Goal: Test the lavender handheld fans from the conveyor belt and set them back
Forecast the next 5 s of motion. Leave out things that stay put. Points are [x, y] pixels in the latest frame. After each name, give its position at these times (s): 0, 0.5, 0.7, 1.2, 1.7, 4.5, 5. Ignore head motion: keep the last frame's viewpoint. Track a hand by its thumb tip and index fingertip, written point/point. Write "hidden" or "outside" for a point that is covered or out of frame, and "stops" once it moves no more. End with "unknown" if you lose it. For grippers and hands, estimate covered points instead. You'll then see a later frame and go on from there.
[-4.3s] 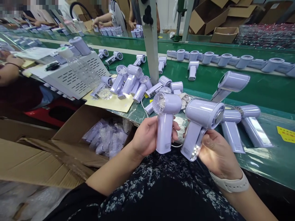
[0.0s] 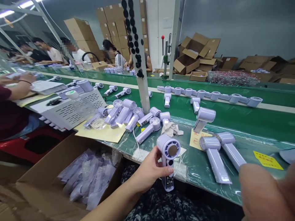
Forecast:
lavender handheld fan: [168, 158] [163, 155] [173, 157] [163, 164] [163, 174] [178, 171] [184, 163]
clear plastic bottle: [79, 107] [79, 107] [79, 107] [79, 107] [79, 107] [108, 139] [163, 142]
left hand: [175, 172]/[171, 146] [173, 161]/[164, 138] [166, 158]/[172, 142] [117, 135]/[120, 137] [123, 134]/[123, 136] [128, 144]/[125, 138] [176, 160]/[176, 157]

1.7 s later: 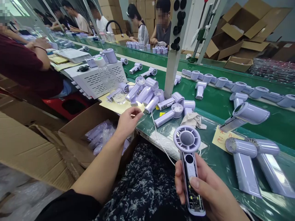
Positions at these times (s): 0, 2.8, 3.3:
lavender handheld fan: [189, 165] [201, 165] [205, 159]
clear plastic bottle: [105, 74] [132, 113] [187, 132]
left hand: [143, 113]/[142, 114] [150, 124]/[147, 117] [193, 152]/[193, 149]
right hand: [189, 175]/[177, 169] [202, 175]/[189, 168] [208, 176]/[206, 159]

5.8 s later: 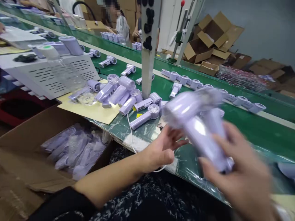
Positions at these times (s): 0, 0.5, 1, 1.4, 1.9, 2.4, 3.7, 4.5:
lavender handheld fan: hidden [137, 142] [138, 127] [129, 126] [122, 137] [154, 153] [142, 138] [147, 139]
lavender handheld fan: hidden [149, 125] [153, 121] [142, 119] [139, 125] [179, 138] [177, 146] [171, 146]
white charging cable: [134, 147] [156, 175] [139, 194] [138, 194] [136, 196] [155, 177] stops
left hand: [172, 144]/[183, 127] [142, 143]/[149, 132] [120, 116]/[146, 129] [111, 124]/[140, 133] [99, 136]/[137, 141] [144, 157]/[154, 133] [150, 160]/[152, 138] [152, 150]/[151, 145]

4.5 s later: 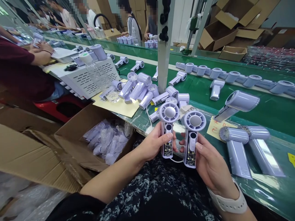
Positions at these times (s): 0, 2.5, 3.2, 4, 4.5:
lavender handheld fan: [168, 126] [104, 137] [69, 154] [137, 135] [155, 152]
lavender handheld fan: [193, 134] [119, 128] [88, 141] [151, 131] [167, 161]
clear plastic bottle: [95, 75] [187, 159] [99, 79] stops
white wiping cloth: [186, 110] [186, 110] [186, 110] [182, 114] [179, 135]
left hand: [175, 135]/[172, 132] [100, 129]/[110, 129] [59, 150]/[86, 146] [132, 124]/[147, 133] [152, 136]/[173, 149]
right hand: [193, 140]/[187, 131] [191, 127]/[175, 139] [93, 87]/[103, 76] [190, 113]/[189, 115] [179, 136]/[181, 122]

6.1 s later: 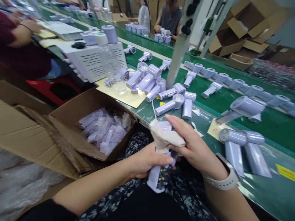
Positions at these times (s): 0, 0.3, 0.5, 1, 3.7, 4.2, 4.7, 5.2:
lavender handheld fan: [160, 161] [164, 162] [163, 158] [163, 157] [161, 124] [181, 127] [202, 131] [202, 138]
lavender handheld fan: [172, 161] [176, 163] [176, 166] hidden [175, 120] [201, 131] [233, 144] [228, 143]
lavender handheld fan: hidden hidden hidden hidden [201, 106] [185, 100] stops
white wiping cloth: [165, 136] [161, 131] [164, 138] [163, 128] hidden hidden [172, 100] [172, 100]
left hand: [179, 162]/[181, 149] [183, 161]/[183, 148] [182, 164]/[182, 154] [184, 162]/[179, 148] [154, 116]/[169, 125] unknown
right hand: [165, 141]/[161, 117] [164, 137]/[164, 126] [169, 143]/[164, 128] [168, 130]/[163, 126] [201, 111]/[196, 113] unknown

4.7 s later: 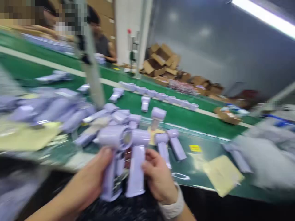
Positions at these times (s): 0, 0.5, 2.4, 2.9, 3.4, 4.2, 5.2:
lavender handheld fan: [113, 157] [97, 172] outside [91, 186] [77, 188] [53, 193] [97, 192]
white wiping cloth: [96, 128] [96, 128] [96, 128] [96, 128] [96, 128] [90, 184] [106, 192]
left hand: [117, 152]/[127, 149] [95, 188]/[111, 160] [61, 175]/[66, 164] [104, 188]/[112, 179] [82, 184]/[97, 175] [53, 213]/[77, 194] outside/[102, 179]
right hand: [135, 169]/[135, 154] [135, 163]/[129, 158] unknown

